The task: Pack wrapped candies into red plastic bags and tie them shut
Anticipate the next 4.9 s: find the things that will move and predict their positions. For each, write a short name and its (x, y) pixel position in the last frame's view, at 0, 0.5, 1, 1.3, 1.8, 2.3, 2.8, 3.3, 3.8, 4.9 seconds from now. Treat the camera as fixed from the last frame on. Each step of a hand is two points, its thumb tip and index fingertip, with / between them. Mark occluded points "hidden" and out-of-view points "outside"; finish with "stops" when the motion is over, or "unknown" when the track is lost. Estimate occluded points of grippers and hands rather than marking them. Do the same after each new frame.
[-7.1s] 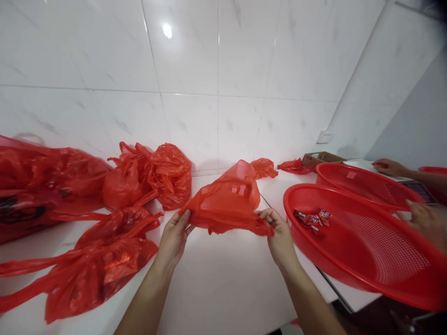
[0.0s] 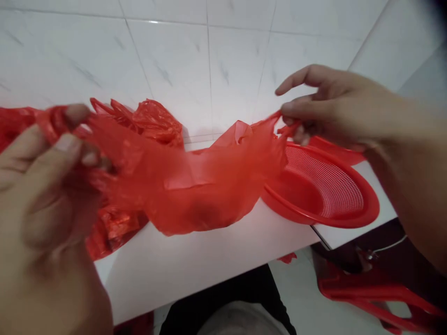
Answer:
red plastic bag: (199, 186) (204, 181) (196, 205) (189, 215) (200, 202) (194, 212) (194, 209) (200, 210) (202, 204) (199, 203)
right hand: (276, 128)/(267, 115) (262, 94)/(256, 91) (171, 113)/(165, 105) (204, 153)/(200, 144) (198, 155)/(187, 156) (214, 166)/(217, 180) (201, 193)/(210, 190) (206, 201)/(213, 194) (218, 193)/(221, 189) (222, 177)/(233, 184)

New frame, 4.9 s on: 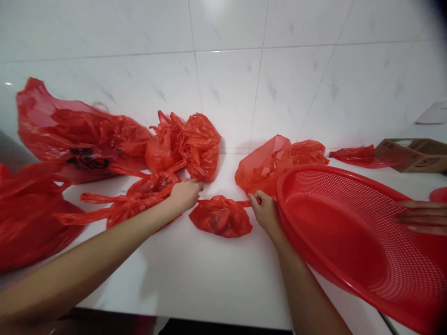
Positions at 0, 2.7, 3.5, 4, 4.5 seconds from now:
red plastic bag: (221, 217) hidden outside hidden hidden
tied red bag of candies: (133, 212) (133, 212) hidden outside outside
left hand: (202, 194)/(204, 193) outside/(23, 212) unknown
right hand: (250, 195)/(261, 206) (232, 216)/(238, 213) (236, 219)/(240, 214) unknown

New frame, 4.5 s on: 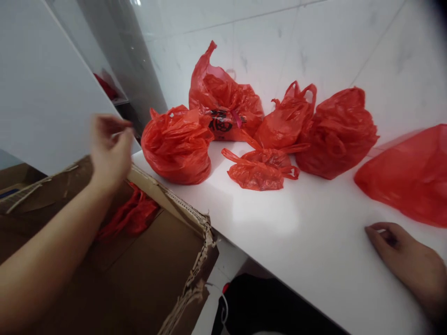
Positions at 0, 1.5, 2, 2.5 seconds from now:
tied red bag of candies: (258, 174) (141, 220) (135, 211) (138, 213)
left hand: (134, 139)/(125, 124) (146, 215)/(144, 212) (162, 222)/(160, 218) unknown

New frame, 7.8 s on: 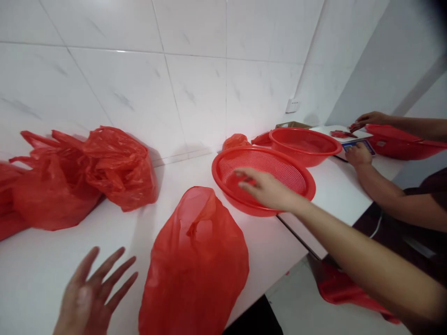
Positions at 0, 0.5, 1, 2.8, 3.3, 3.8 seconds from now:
red plastic bag: (196, 265) (204, 267) (213, 269) hidden hidden (197, 273)
handful of wrapped candies: hidden hidden (261, 164) (212, 267) stops

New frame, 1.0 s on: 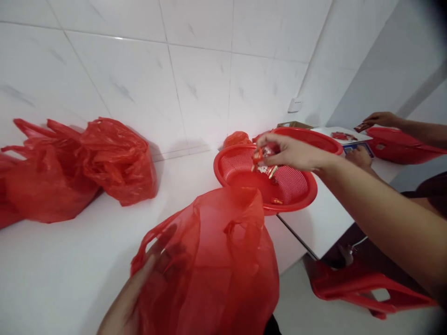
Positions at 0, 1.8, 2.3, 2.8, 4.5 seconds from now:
red plastic bag: (213, 265) hidden hidden (197, 269) (230, 249)
handful of wrapped candies: (264, 162) (210, 263) (210, 263) (213, 262) (238, 266)
right hand: (259, 166)/(259, 153) (258, 210)/(240, 197) unknown

